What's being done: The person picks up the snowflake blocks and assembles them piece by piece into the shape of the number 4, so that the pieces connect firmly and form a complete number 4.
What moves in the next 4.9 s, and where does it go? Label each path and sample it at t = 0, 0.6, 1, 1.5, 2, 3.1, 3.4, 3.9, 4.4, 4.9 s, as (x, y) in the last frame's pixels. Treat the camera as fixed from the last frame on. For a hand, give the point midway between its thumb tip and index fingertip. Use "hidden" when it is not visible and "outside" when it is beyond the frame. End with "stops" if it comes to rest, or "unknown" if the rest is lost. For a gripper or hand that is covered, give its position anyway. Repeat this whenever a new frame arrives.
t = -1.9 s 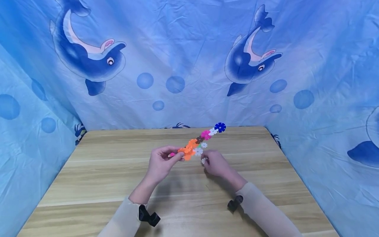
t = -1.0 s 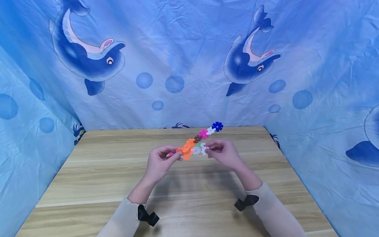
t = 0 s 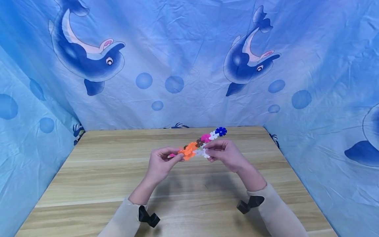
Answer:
right hand: (202, 153) (202, 154) (202, 155) (203, 149) (211, 137) (205, 142) (204, 144) (201, 144) (199, 147) (199, 149)

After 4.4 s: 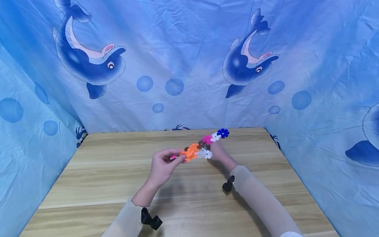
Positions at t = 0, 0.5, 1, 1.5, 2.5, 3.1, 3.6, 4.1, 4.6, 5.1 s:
white snowflake block: (208, 155) (210, 155) (208, 154) (205, 152) stops
right hand: (200, 148) (199, 151) (208, 155) (208, 147) (212, 144) (209, 148) stops

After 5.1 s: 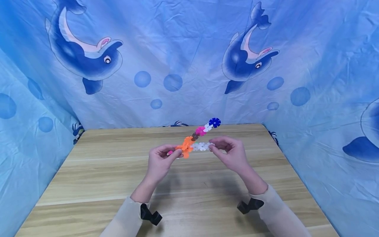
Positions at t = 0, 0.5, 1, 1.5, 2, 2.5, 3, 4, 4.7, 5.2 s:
green snowflake block: hidden hidden hidden hidden hidden hidden hidden (200, 150) (205, 144) (210, 139)
right hand: (207, 146) (209, 145) (206, 141) (202, 143) (196, 145) (191, 146) (192, 150) (195, 152) (204, 145) (207, 139)

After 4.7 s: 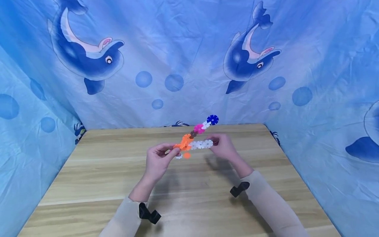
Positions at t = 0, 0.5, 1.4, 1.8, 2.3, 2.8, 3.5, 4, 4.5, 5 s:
multicolored snowflake block assembly: (191, 138) (190, 138) (192, 139) (192, 141) (192, 142) (194, 142) (194, 146) (193, 143) (192, 150) (191, 150)
green snowflake block: (206, 144) (211, 139) (215, 143) (215, 145) (214, 147) (215, 147) (215, 146) (214, 145) (213, 151) (212, 153)
left hand: (175, 148) (174, 148) (175, 148) (176, 149) (175, 150) (177, 150) (178, 152) (179, 148) (190, 153) (189, 152)
right hand: (205, 145) (208, 139) (213, 142) (213, 143) (212, 146) (213, 146) (214, 144) (212, 144) (210, 147) (208, 148)

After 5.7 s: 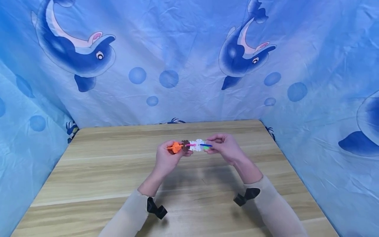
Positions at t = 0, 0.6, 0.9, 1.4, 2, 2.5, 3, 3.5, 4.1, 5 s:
multicolored snowflake block assembly: (185, 145) (176, 141) (175, 141) (175, 140) stops
green snowflake block: (206, 148) (201, 145) (200, 144) (198, 142) stops
orange snowflake block: (183, 153) (183, 153) (183, 153) (184, 153) (187, 158) (191, 156) (201, 142) (207, 136) stops
left hand: (184, 147) (177, 146) (174, 145) (173, 144) (170, 143) (170, 140) (169, 139) (168, 138) (169, 139) (173, 142)
right hand: (204, 143) (201, 140) (193, 147) (178, 156) (181, 161) (186, 160) (198, 143) (204, 135) stops

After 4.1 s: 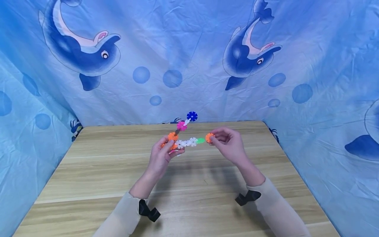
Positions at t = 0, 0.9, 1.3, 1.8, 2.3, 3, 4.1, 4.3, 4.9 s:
multicolored snowflake block assembly: (178, 136) (179, 137) (181, 139) (181, 140) (182, 142) (180, 143) (167, 137) (164, 139) (163, 139)
white snowflake block: (187, 143) (189, 144) (190, 144) (190, 145) (190, 146) (193, 142) (177, 132) (175, 133) (173, 133)
translucent white snowflake block: (193, 142) (195, 143) (195, 143) (195, 144) (196, 144) (196, 137) (178, 126) (176, 127) (172, 126)
green snowflake block: (200, 140) (202, 141) (203, 141) (202, 142) (202, 141) (200, 132) (179, 120) (176, 121) (171, 120)
orange snowflake block: (210, 138) (209, 138) (210, 139) (209, 139) (209, 138) (204, 125) (181, 112) (177, 113) (170, 111)
left hand: (172, 139) (176, 142) (180, 145) (180, 146) (182, 147) (185, 150) (171, 139) (169, 139) (167, 139)
right hand: (207, 137) (206, 138) (207, 139) (207, 140) (206, 139) (200, 125) (187, 136) (180, 150) (175, 159)

